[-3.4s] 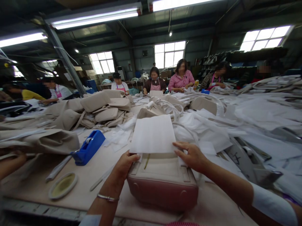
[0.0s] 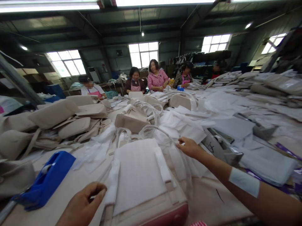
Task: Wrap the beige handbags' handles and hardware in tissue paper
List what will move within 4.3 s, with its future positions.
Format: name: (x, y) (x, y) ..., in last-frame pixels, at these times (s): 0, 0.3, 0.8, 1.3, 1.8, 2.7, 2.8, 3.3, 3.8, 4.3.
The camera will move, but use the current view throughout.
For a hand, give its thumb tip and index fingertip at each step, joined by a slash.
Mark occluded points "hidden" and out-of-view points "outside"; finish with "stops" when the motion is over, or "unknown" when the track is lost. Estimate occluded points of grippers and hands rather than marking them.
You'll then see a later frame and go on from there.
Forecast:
tissue-wrapped shoulder strap: (182, 154) (182, 150) (172, 191) (139, 187) outside (104, 169) (108, 181) (126, 161) (138, 156) (143, 156)
left hand: (108, 191)/(106, 194) (116, 177)/(115, 179) (187, 202)/(195, 209) (132, 148)/(143, 146) (88, 142)/(97, 137) (133, 180)/(134, 173) (138, 192)/(141, 188) (138, 180)/(142, 182) (144, 178)/(143, 173) (143, 188)/(138, 170)
right hand: (177, 145)/(178, 143) (177, 144)/(173, 138) (163, 162)/(156, 151) (146, 200)/(149, 199) outside (163, 175)/(158, 192) (160, 170)/(154, 195) (153, 178)/(146, 178) (151, 177)/(149, 181) (145, 178)/(149, 183)

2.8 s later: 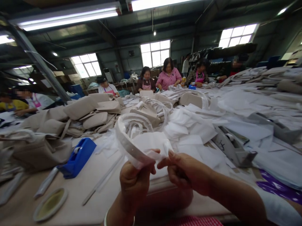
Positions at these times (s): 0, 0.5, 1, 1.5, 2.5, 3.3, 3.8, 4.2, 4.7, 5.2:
tissue-wrapped shoulder strap: (132, 146) (142, 138) (152, 136) (155, 135) (150, 138) (149, 136) (151, 139) (149, 139) (149, 137) (153, 136)
left hand: (151, 162)/(154, 158) (151, 154)/(154, 157) (155, 155)/(154, 153) (154, 163)/(151, 148) (157, 161)/(157, 166) (155, 155)/(155, 161) (156, 161)/(160, 161) (153, 149)/(154, 151) (153, 146)/(155, 153) (158, 149)/(159, 153)
right hand: (168, 148)/(163, 168) (162, 158)/(156, 158) (161, 154)/(159, 158) (156, 153)/(159, 159) (154, 162)/(159, 168) (154, 159)/(158, 165) (158, 150)/(163, 155) (156, 155)/(160, 160) (152, 151)/(159, 157) (154, 138)/(160, 142)

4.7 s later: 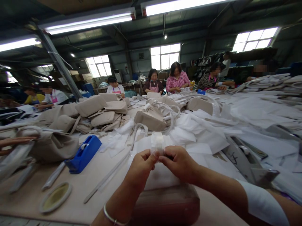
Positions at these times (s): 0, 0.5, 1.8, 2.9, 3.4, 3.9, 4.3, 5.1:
beige handbag: (168, 198) (168, 198) (168, 198) (168, 198) (179, 171) (188, 196) (172, 216) (179, 209)
white wrapping sheet: (158, 175) (158, 175) (158, 175) (158, 175) (158, 175) (158, 175) (158, 175) (140, 165)
tissue-wrapped shoulder strap: (157, 143) (161, 143) (154, 142) (155, 145) (161, 148) (168, 151) (168, 153) (168, 156)
left hand: (160, 153)/(161, 161) (164, 157)/(165, 161) (159, 141)/(157, 148) (157, 147)/(159, 152) unknown
right hand: (159, 158)/(165, 165) (162, 144)/(167, 149) (157, 141)/(162, 148) (170, 143)/(171, 149) (174, 175)/(177, 163) (183, 183)/(191, 186) (189, 191)/(198, 193) (167, 168)/(172, 176)

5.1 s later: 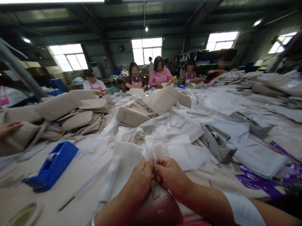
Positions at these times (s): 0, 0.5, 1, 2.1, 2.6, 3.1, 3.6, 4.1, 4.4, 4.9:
beige handbag: (158, 204) (168, 197) (168, 195) (162, 191) (163, 191) (163, 189) (162, 191) (160, 190) (156, 194) (157, 188)
white wrapping sheet: (124, 166) (127, 162) (127, 160) (127, 158) (127, 159) (127, 157) (127, 159) (129, 159) (128, 157) (128, 156)
tissue-wrapped shoulder strap: (148, 153) (154, 151) (154, 149) (150, 148) (151, 148) (150, 147) (150, 149) (149, 149) (143, 147) (143, 147)
flat metal ruler: hidden hidden hidden hidden hidden hidden (192, 142) (195, 156) (174, 148) (187, 149)
left hand: (154, 157)/(156, 168) (162, 163)/(161, 168) (165, 164)/(163, 164) (157, 161)/(154, 165) (158, 160)/(155, 166) (157, 160)/(155, 165) (156, 160)/(154, 166) (155, 158)/(154, 165) (153, 155)/(154, 163) (153, 155)/(154, 163)
right hand: (148, 165)/(153, 172) (157, 161)/(160, 145) (155, 155)/(158, 146) (196, 145)/(193, 144) unknown

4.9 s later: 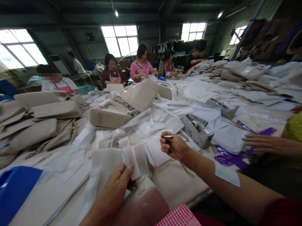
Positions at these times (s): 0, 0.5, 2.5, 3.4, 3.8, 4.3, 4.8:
beige handbag: (142, 201) (138, 210) (141, 180) (133, 208) (132, 212) (134, 216) (133, 214)
white wrapping sheet: (106, 168) (104, 171) (97, 171) (101, 175) (99, 177) stops
tissue-wrapped shoulder strap: (122, 156) (122, 157) (119, 158) (125, 161) (122, 164) stops
flat metal ruler: (171, 148) (163, 165) hidden (143, 158) stops
left hand: (134, 164)/(136, 172) (134, 165)/(136, 170) (132, 164)/(136, 163) (136, 166)/(139, 178) (135, 165)/(138, 180) (133, 172)/(135, 184) (134, 166)/(137, 181)
right hand: (164, 138)/(164, 135) (149, 152)/(147, 147) (125, 165)/(123, 162) (142, 160)/(143, 164) (139, 163)/(140, 166) (119, 172)/(123, 167) (144, 144)/(133, 143)

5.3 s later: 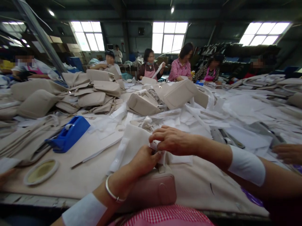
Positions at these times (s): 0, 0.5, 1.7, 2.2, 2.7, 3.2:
right hand: (160, 150)/(160, 152) (156, 147)/(151, 145) (160, 146)/(164, 149) (158, 147)/(159, 148) (163, 148)/(164, 150) (161, 150)/(161, 150)

